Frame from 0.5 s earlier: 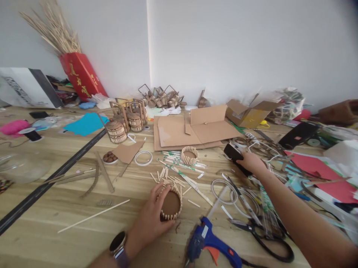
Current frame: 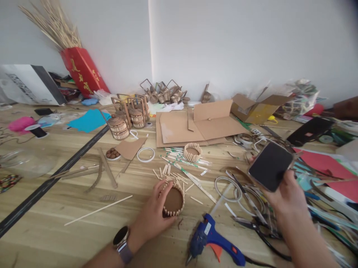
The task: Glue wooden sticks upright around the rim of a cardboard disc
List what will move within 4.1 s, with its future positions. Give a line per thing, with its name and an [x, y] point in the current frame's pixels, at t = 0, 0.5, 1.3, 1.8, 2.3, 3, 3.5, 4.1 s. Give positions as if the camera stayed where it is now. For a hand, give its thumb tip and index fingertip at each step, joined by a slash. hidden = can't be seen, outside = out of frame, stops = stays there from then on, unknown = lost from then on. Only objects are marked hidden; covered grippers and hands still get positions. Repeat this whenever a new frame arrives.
black smartphone: [271, 166] [251, 179] [246, 181] [244, 170] [228, 151] [224, 152] stops
right hand: [283, 164]/[259, 154] [261, 177]/[243, 168] [270, 178]/[241, 166] [257, 165]/[239, 159] [230, 143]/[225, 145] [232, 143]/[227, 146] [231, 151]/[227, 151] [233, 152]/[230, 152]

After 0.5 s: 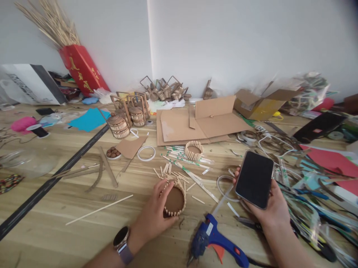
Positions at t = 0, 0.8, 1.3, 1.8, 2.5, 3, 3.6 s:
black smartphone: [255, 179] [250, 181] [248, 169] [230, 150] [226, 151] stops
right hand: [265, 176]/[246, 167] [275, 177]/[244, 165] [261, 164]/[242, 158] [233, 141]/[227, 143] [235, 141]/[229, 144] [233, 149]/[230, 149] [236, 150]/[233, 150]

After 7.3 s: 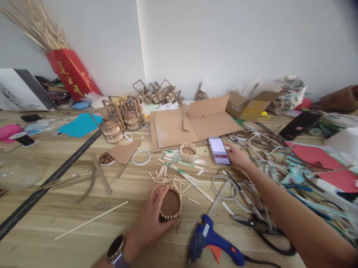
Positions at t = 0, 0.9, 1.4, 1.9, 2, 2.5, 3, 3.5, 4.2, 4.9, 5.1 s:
left hand: [172, 217]/[169, 186] [173, 218]/[168, 186] [174, 218]/[168, 186] [174, 218]/[168, 186] [174, 218]/[168, 186] [175, 218]/[168, 186] [173, 217]/[168, 186] [174, 217]/[168, 186] [171, 217]/[168, 186] [164, 211]/[167, 186] [167, 213]/[172, 203]
right hand: [222, 148]/[222, 145] [221, 149]/[221, 146] [220, 150]/[221, 147] [220, 150]/[221, 147] [221, 149]/[221, 146] [220, 150]/[220, 147] [221, 149]/[221, 147] [223, 148]/[226, 146] [224, 151]/[226, 149] [244, 219]/[237, 209] [255, 252]/[245, 240]

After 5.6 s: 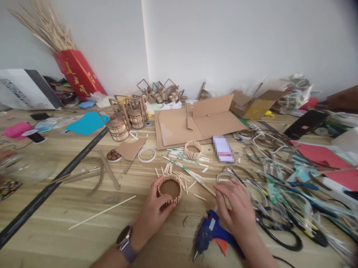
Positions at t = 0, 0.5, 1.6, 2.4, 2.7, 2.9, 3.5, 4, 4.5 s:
cardboard disc rimmed with upright sticks: [169, 190] [170, 186] [161, 177] [146, 173] stops
chopsticks in green-printed wrapper: [199, 180] [199, 180] [199, 180] [199, 180] [199, 180] [196, 177] [212, 156] [246, 183] [246, 183]
left hand: [170, 201]/[172, 203] [168, 198]/[173, 198] [158, 183]/[157, 181] [148, 179]/[150, 177] [164, 188]/[170, 183] [170, 179]/[175, 183] [175, 184]/[178, 187] [202, 211]/[200, 217] [208, 205]/[204, 185]
right hand: [218, 192]/[212, 189] [216, 194]/[211, 191] [217, 192]/[213, 189] [216, 191]/[213, 190] [210, 185]/[211, 185] [205, 185]/[207, 189] [226, 172]/[225, 174] [219, 208]/[213, 204] [227, 211]/[225, 217]

